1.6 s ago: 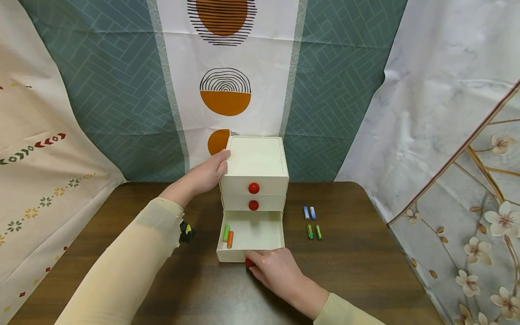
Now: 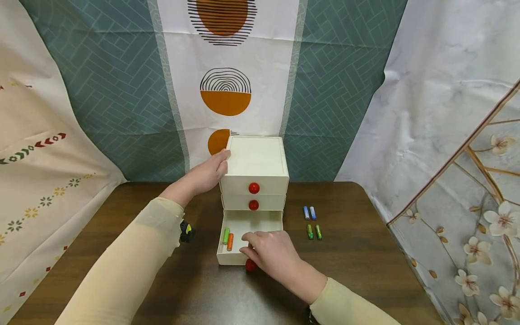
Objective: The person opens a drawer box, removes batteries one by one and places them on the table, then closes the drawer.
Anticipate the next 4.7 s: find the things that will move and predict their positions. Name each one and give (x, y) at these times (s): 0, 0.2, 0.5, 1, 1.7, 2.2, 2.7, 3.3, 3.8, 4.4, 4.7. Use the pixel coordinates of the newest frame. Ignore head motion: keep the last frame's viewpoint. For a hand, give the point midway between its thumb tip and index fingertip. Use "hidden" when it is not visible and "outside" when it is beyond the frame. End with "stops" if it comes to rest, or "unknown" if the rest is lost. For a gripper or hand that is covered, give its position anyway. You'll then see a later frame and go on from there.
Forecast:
right hand: (241, 248) (237, 242) (234, 236) (231, 234) (227, 242) (228, 250) (230, 248) (230, 248) (231, 248) (235, 245) (235, 243)

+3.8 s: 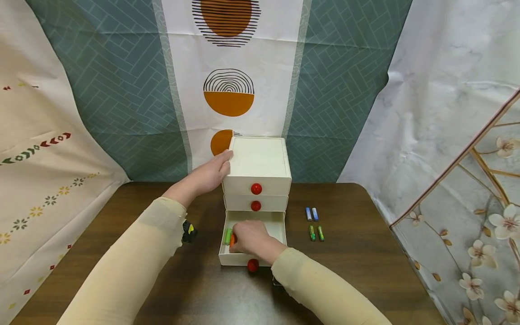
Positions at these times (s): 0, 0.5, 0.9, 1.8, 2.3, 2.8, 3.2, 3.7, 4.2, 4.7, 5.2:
orange battery: (232, 241) (236, 238) (237, 237) (254, 234) (267, 231) (280, 231) (289, 231) (306, 233) (316, 241) (316, 249) (315, 251)
right hand: (233, 248) (237, 246) (237, 243) (252, 237) (265, 236) (278, 234) (288, 234) (305, 236) (315, 244) (315, 252) (314, 255)

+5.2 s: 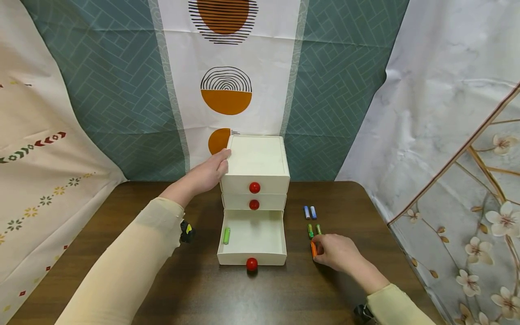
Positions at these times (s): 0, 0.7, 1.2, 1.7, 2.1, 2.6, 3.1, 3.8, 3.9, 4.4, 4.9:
right hand: (313, 254) (313, 254) (312, 253) (310, 252) (301, 240) (281, 231) (261, 232) (245, 232) (243, 232) (236, 233) (231, 234)

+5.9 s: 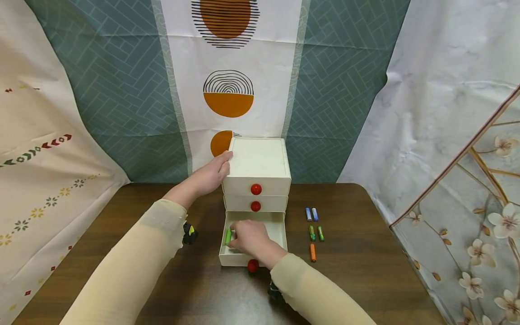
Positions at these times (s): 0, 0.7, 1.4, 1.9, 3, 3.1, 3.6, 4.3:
light green battery: (228, 237) (228, 237) (228, 236) (228, 236) (230, 233) (231, 233) (237, 232) (245, 228)
right hand: (230, 244) (229, 244) (228, 244) (229, 244) (229, 241) (229, 238) (236, 234) (245, 233)

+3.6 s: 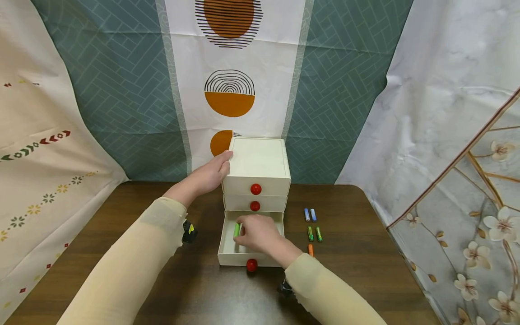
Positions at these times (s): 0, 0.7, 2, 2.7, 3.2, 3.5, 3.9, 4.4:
light green battery: (237, 231) (245, 228) (265, 227) (278, 224) (288, 226) (292, 226) (299, 227) (310, 230)
right hand: (235, 234) (244, 233) (262, 230) (275, 228) (286, 228) (290, 229) (298, 230) (308, 232)

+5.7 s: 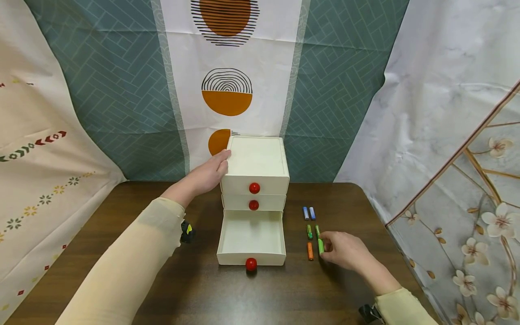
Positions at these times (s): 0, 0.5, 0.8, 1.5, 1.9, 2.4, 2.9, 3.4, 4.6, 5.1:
right hand: (318, 249) (317, 251) (317, 251) (317, 252) (316, 251) (313, 248) (297, 244) (279, 253) (249, 267) (249, 266)

